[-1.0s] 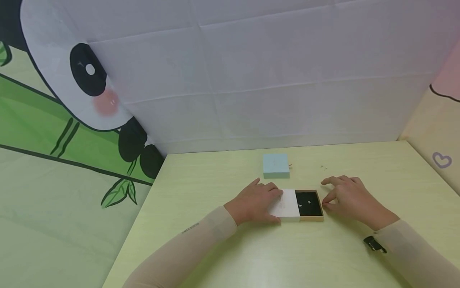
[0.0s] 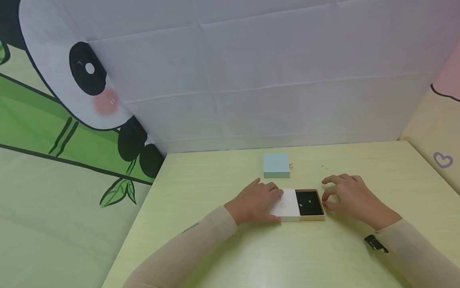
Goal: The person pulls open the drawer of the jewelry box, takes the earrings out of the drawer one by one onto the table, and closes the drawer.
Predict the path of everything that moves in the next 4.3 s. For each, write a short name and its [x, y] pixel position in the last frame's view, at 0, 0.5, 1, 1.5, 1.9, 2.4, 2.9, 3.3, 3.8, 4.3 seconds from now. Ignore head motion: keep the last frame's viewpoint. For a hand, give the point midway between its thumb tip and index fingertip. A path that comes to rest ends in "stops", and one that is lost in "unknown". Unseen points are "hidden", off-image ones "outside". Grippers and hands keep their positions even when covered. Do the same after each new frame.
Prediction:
small silver earring: [310, 202] [310, 202] [310, 202] [310, 202] [309, 202] [307, 205] [307, 202] [309, 201] [313, 197] [316, 186]
right hand: [316, 205] [308, 202] [301, 206] [301, 206] [301, 205] [301, 207] [301, 204] [303, 204] [307, 200] [311, 189]

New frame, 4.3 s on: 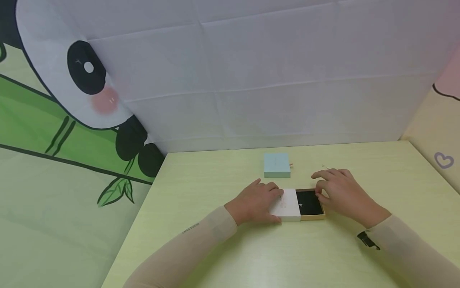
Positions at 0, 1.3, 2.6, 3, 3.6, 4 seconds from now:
right hand: [311, 197] [319, 199] [320, 215] [320, 213] [318, 202] [316, 198]

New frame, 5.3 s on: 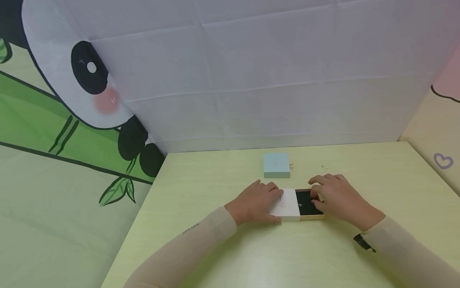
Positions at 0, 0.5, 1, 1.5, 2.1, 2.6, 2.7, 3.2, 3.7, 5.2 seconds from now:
right hand: [306, 203] [299, 208] [296, 211] [296, 213] [295, 212] stops

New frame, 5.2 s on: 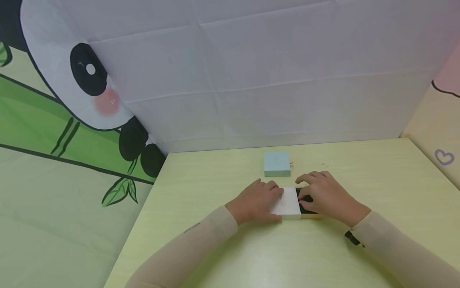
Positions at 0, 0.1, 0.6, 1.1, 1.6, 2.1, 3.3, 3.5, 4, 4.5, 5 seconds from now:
small silver earring: [300, 201] [300, 201] [301, 199] [302, 198] [303, 196] [304, 194] [310, 195] [311, 195] [313, 195] [314, 192] [315, 190]
right hand: [294, 203] [295, 203] [295, 201] [296, 200] [297, 199] [298, 197] [303, 198] [304, 199] [306, 198] [308, 195] [309, 193]

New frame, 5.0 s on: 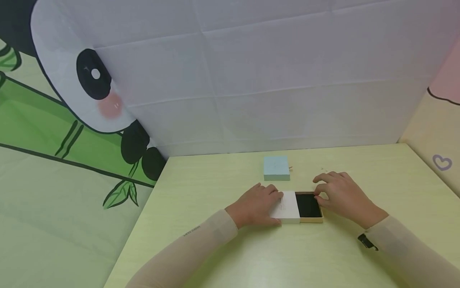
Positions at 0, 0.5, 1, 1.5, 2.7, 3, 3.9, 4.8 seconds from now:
small silver earring: [316, 197] [315, 196] [317, 195] [319, 196] [326, 182] [328, 181] [335, 195] [341, 207]
left hand: [274, 208] [275, 208] [274, 208] [273, 209] [278, 198] [278, 198] [274, 207] [272, 213]
right hand: [309, 199] [310, 199] [311, 198] [312, 199] [320, 185] [322, 184] [329, 197] [334, 209]

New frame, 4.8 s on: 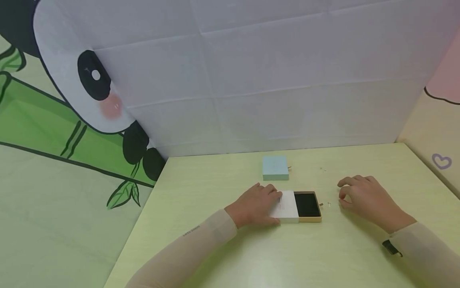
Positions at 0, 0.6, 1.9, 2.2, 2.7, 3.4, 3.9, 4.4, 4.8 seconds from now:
tan jewelry box drawer with black lining: [308, 206] [308, 206] [308, 206] [308, 206] [308, 206] [308, 206] [308, 206] [312, 192] [311, 191]
left hand: [273, 208] [274, 205] [276, 200] [275, 203] [273, 206] [274, 206] [275, 201] stops
right hand: [334, 202] [332, 201] [336, 196] [336, 201] [326, 202] [314, 206] [314, 200] [316, 196] [316, 196]

